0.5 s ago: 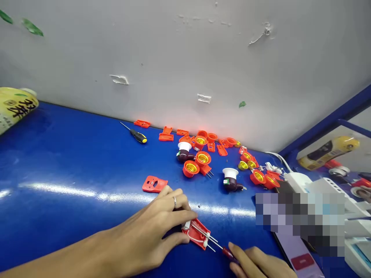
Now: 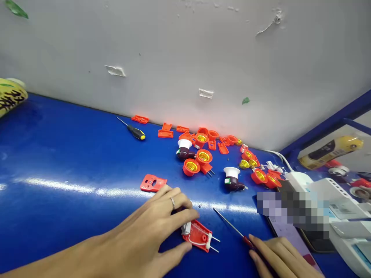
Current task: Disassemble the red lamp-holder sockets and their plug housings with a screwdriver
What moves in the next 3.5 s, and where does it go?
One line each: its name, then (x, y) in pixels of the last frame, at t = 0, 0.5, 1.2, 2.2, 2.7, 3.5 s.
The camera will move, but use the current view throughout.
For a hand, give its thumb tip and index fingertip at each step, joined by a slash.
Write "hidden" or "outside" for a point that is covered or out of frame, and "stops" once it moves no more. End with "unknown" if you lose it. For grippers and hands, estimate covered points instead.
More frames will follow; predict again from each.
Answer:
red plug housing half-shell: (198, 236) (197, 241) (196, 239) (197, 247) stops
white switch with wire and plug pin: (187, 230) (185, 241) (185, 236) (193, 220) (194, 215) (195, 211)
metal plug pin with straight lead: (210, 236) (208, 237) hidden (213, 212) (207, 198) (214, 206)
left hand: (186, 238)/(202, 225) (185, 239)/(201, 236) (183, 245)/(195, 244) (192, 232)/(194, 233) (181, 209)/(184, 221) (200, 210)/(199, 224)

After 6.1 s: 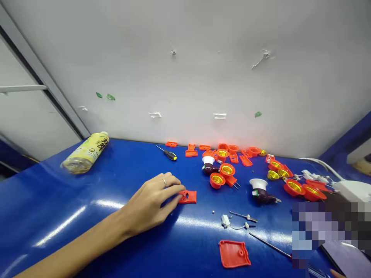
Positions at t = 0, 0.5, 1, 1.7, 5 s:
white switch with wire and plug pin: (227, 222) (227, 222) (227, 222) (225, 215) (226, 248)
left hand: (180, 194)/(187, 193) (186, 190)/(190, 192) (216, 206)/(219, 210) (229, 213)/(230, 216) (222, 240)/(233, 241)

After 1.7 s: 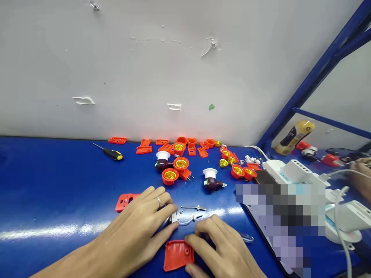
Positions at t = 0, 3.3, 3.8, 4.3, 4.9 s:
red plug housing half-shell: (179, 256) hidden hidden (184, 260) (178, 247)
white switch with wire and plug pin: (175, 219) (168, 255) (169, 257) (170, 257) (171, 261)
left hand: (175, 217)/(177, 220) (162, 254)/(173, 251) (162, 263)/(173, 255) (166, 265)/(171, 264) (171, 265)/(166, 268)

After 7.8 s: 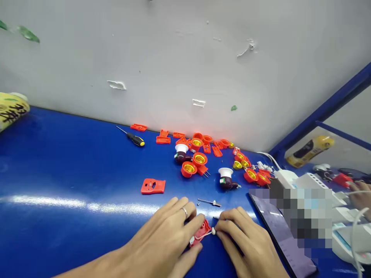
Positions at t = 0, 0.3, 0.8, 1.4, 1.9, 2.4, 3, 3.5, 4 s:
red plug housing half-shell: (201, 231) (195, 235) stops
white switch with wire and plug pin: (194, 240) (186, 240) (187, 239) (186, 241) (185, 245) (187, 242) stops
metal plug pin with straight lead: (212, 202) (212, 202) (212, 202) (212, 202) (212, 202) (212, 203) (218, 225) (208, 232) (206, 229)
left hand: (196, 243)/(203, 232) (186, 247)/(198, 238) (188, 250)/(200, 237) (188, 249)/(199, 244) (190, 251)/(200, 244) (190, 250)/(200, 243) (191, 259)/(198, 239) (189, 254)/(196, 235) (189, 252)/(200, 234)
right hand: (223, 229)/(217, 233) (224, 235)/(216, 239) (222, 244)/(211, 236) (213, 243)/(208, 244) (216, 245)/(208, 244) (222, 212)/(215, 202) (226, 224)/(225, 229) (218, 232)/(213, 233) (218, 229)/(211, 232)

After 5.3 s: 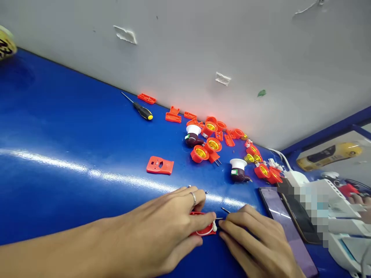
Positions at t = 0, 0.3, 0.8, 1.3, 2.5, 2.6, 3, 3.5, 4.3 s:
red plug housing half-shell: (205, 225) (205, 225) (205, 227) (206, 228) (208, 232) stops
white switch with wire and plug pin: (200, 233) (201, 234) (205, 234) (208, 235) (209, 236) stops
left hand: (197, 237)/(211, 233) (197, 236)/(211, 233) (200, 236)/(210, 230) (201, 237)/(209, 230) (200, 238)/(201, 238) (199, 238)/(199, 238) (200, 243)/(198, 239) (200, 242)/(198, 238) (199, 247)/(205, 236)
right hand: (230, 231)/(221, 227) (237, 236)/(222, 230) (228, 236)/(221, 238) (221, 241)/(223, 244) (226, 244)/(227, 246) (224, 241)/(224, 245) (228, 238)/(222, 243) (232, 236)/(221, 243) (230, 237)/(226, 247)

